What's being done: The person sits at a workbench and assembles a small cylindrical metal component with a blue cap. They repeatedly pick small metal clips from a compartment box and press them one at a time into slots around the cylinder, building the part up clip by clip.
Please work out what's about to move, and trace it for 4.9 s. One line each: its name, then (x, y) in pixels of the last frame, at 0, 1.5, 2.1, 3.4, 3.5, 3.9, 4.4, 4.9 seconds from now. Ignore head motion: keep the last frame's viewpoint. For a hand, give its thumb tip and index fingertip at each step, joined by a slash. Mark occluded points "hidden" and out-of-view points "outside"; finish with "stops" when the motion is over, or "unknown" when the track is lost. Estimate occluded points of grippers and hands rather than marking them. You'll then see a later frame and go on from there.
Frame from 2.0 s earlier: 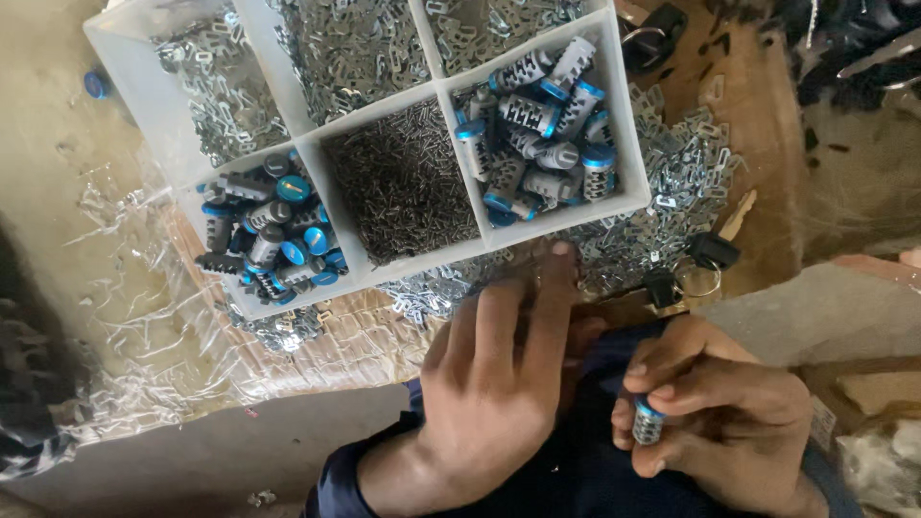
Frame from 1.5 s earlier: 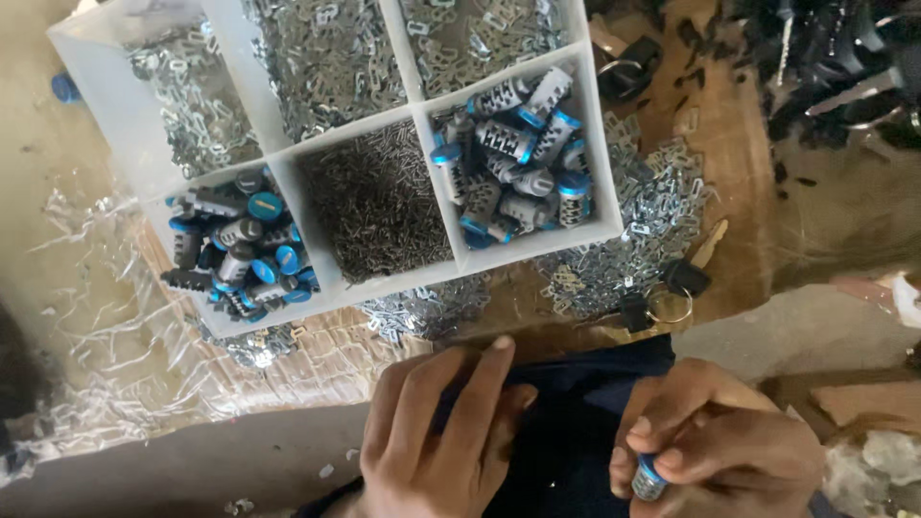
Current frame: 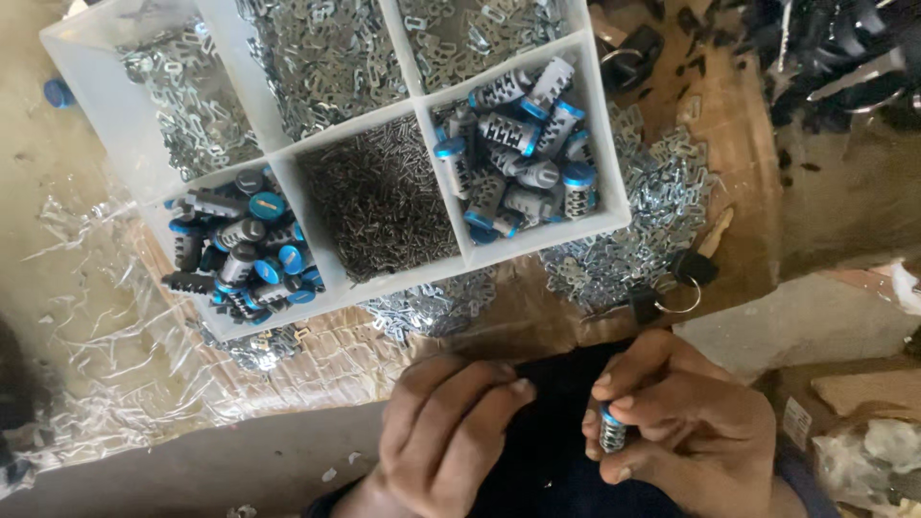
grey lock cylinder with blue cap: (613, 429) (569, 425) hidden (532, 453) (532, 440) (557, 463) (529, 452) (588, 420)
left hand: (506, 377)/(512, 372) (468, 470)/(447, 476) outside/(526, 503) (515, 460)/(500, 453) (516, 462)/(510, 462) (534, 486)/(520, 478) (523, 470)/(511, 413) (473, 396)/(445, 403)
right hand: (610, 460)/(622, 406) (571, 460)/(571, 390) (551, 487)/(536, 463) (549, 483)/(537, 424) (544, 472)/(530, 414) (580, 496)/(556, 441) (542, 486)/(514, 429) (578, 442)/(584, 382)

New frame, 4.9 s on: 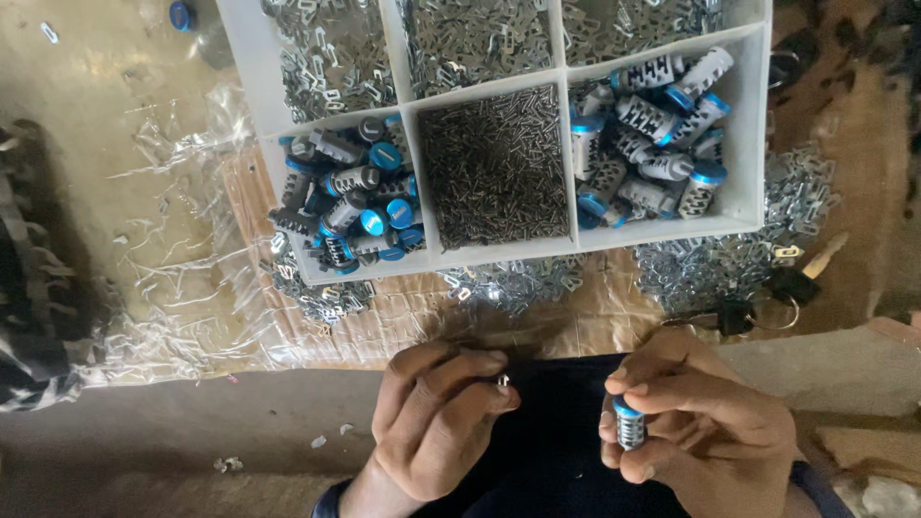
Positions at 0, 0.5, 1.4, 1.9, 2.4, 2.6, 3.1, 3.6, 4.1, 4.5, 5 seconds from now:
grey lock cylinder with blue cap: (630, 424) (597, 415) (760, 427) (548, 428) hidden hidden hidden hidden hidden hidden hidden
grey lock cylinder with blue cap: hidden hidden hidden hidden hidden hidden (656, 149) (574, 150) (584, 167) (573, 176) (574, 168)
pair of black-headed keys on a ring: (767, 304) (767, 304) (767, 304) (432, 444) hidden hidden hidden hidden hidden hidden hidden
small flat metal clip: (504, 381) (487, 419) hidden hidden hidden hidden hidden hidden hidden hidden hidden
left hand: (515, 382)/(490, 385) (497, 424)/(492, 414) (699, 419)/(717, 384) (498, 445)/(459, 429) (508, 485)/(501, 472) (415, 260)/(398, 210) (494, 201)/(491, 205) (529, 186)/(524, 155) (540, 190)/(525, 182) (538, 193)/(528, 179) (533, 208)/(537, 182)
right hand: (615, 445)/(632, 386) (587, 445)/(604, 373) (764, 449)/(762, 387) (575, 430)/(568, 391) (571, 474)/(523, 413) (655, 407)/(682, 325) (594, 154)/(592, 119) (574, 184)/(580, 95) (595, 209)/(594, 132) (590, 213)/(583, 136) (584, 214)/(581, 133)

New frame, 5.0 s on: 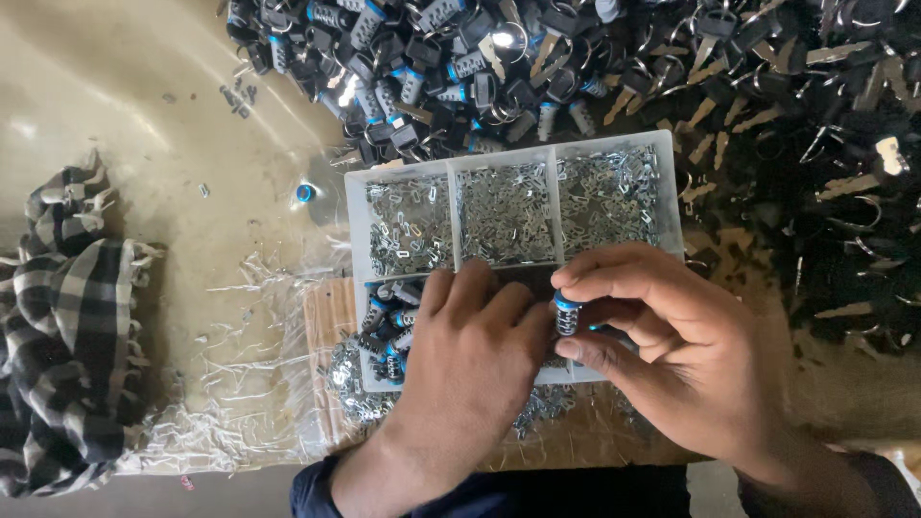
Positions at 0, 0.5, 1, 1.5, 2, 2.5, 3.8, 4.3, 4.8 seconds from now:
grey lock cylinder with blue cap: (567, 315) (570, 310) (570, 318) (576, 314) (574, 329) (571, 333) (574, 317) (568, 331) (572, 335)
left hand: (534, 339)/(538, 319) (545, 327)/(537, 305) (548, 338)/(533, 319) (541, 332)/(526, 320) (547, 344)/(533, 330) (538, 334)/(513, 312) (551, 337)/(499, 318) (537, 344)/(493, 316) (541, 349)/(492, 348)
right hand: (575, 349)/(572, 293) (579, 342)/(578, 288) (581, 346)/(579, 296) (586, 343)/(588, 290) (584, 350)/(585, 316) (591, 350)/(590, 304) (589, 345)/(587, 305) (583, 344)/(583, 304) (576, 349)/(585, 314)

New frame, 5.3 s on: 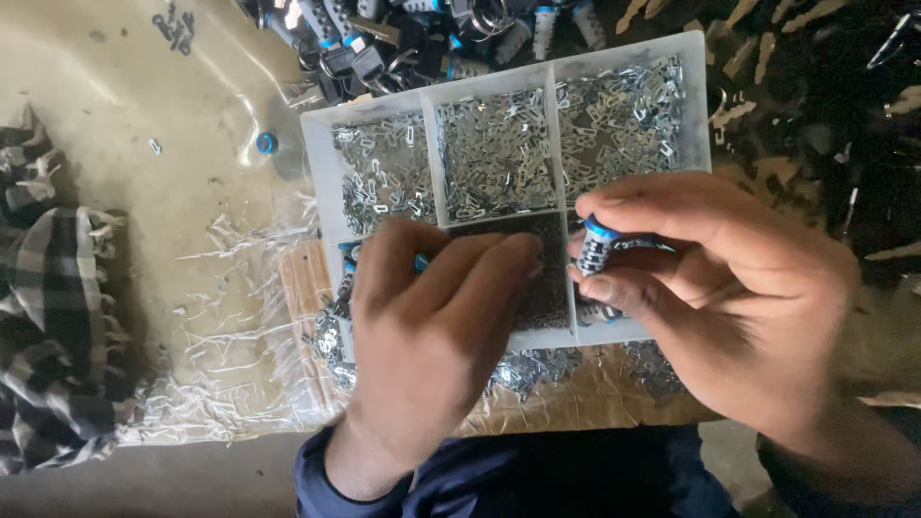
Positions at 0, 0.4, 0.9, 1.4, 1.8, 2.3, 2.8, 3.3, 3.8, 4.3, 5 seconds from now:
grey lock cylinder with blue cap: (594, 249) (585, 266) (574, 303) (595, 259) (593, 284) (593, 292) (591, 299) (599, 245) (590, 267) (596, 268) (617, 222)
left hand: (532, 282)/(527, 251) (541, 300)/(531, 281) (551, 309)/(543, 289) (547, 288)/(539, 267) (565, 303)/(550, 283) (568, 305)/(565, 285) (560, 316)/(561, 289) (542, 275)/(539, 266) (562, 300)/(547, 279) (562, 306)/(546, 278) (597, 501)/(573, 445)
right hand: (596, 276)/(603, 220) (600, 286)/(597, 228) (593, 300)/(592, 278) (601, 273)/(605, 215) (591, 308)/(602, 255) (585, 314)/(601, 260) (585, 322)/(601, 275) (611, 268)/(617, 208) (604, 282)/(607, 228) (609, 284)/(616, 237) (611, 252)/(627, 199)

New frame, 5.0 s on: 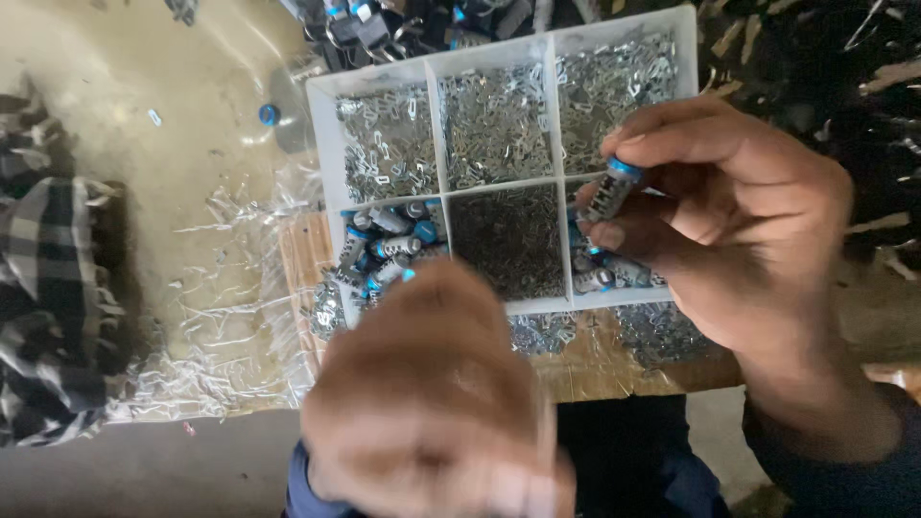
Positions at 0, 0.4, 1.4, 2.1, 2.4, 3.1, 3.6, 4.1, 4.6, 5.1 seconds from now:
grey lock cylinder with blue cap: (612, 191) (689, 141) (670, 463) (813, 342) (819, 393) (622, 491) (577, 465) (568, 476) (559, 488) (527, 502)
left hand: (594, 442)/(571, 389) (560, 422)/(550, 393) (811, 89)/(820, 96) (638, 392)/(670, 368) (532, 419)/(545, 405) (507, 446)/(512, 428) (559, 489)/(544, 479) outside/(532, 507) (479, 398)/(415, 337) (376, 438)/(355, 440)
right hand: (605, 222)/(622, 168) (689, 192)/(729, 112) (660, 491)/(688, 448) (801, 381)/(860, 345) (801, 426)/(861, 381) (615, 517)/(637, 462) (589, 487)/(585, 435) outside/(549, 485) (556, 517)/(559, 453) outside/(535, 473)

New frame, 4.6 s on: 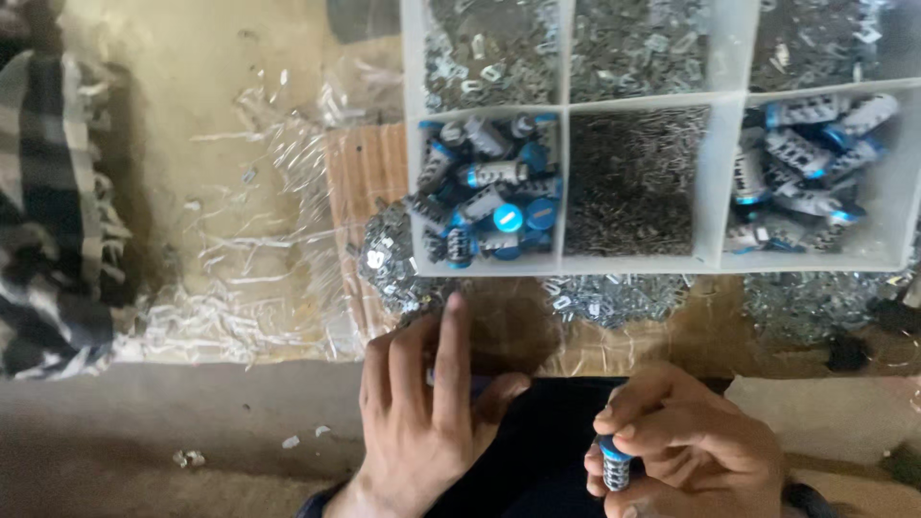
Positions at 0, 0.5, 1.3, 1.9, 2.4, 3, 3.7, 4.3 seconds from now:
grey lock cylinder with blue cap: (616, 463) (584, 476) (649, 460) (654, 478) (726, 490) (636, 462) (652, 483) (637, 447)
left hand: (530, 361)/(466, 289) (414, 395)/(390, 395) (655, 481)/(661, 471) (631, 441)/(648, 415) (624, 396)/(632, 359) (631, 486)/(630, 485) (561, 375)/(599, 347) (650, 481)/(665, 473)
right hand: (608, 492)/(621, 428) (599, 499)/(594, 447) (655, 483)/(665, 448) (657, 498)/(668, 454) (706, 515)/(741, 464) (649, 483)/(659, 434) (649, 500)/(655, 446) (643, 474)/(648, 430)

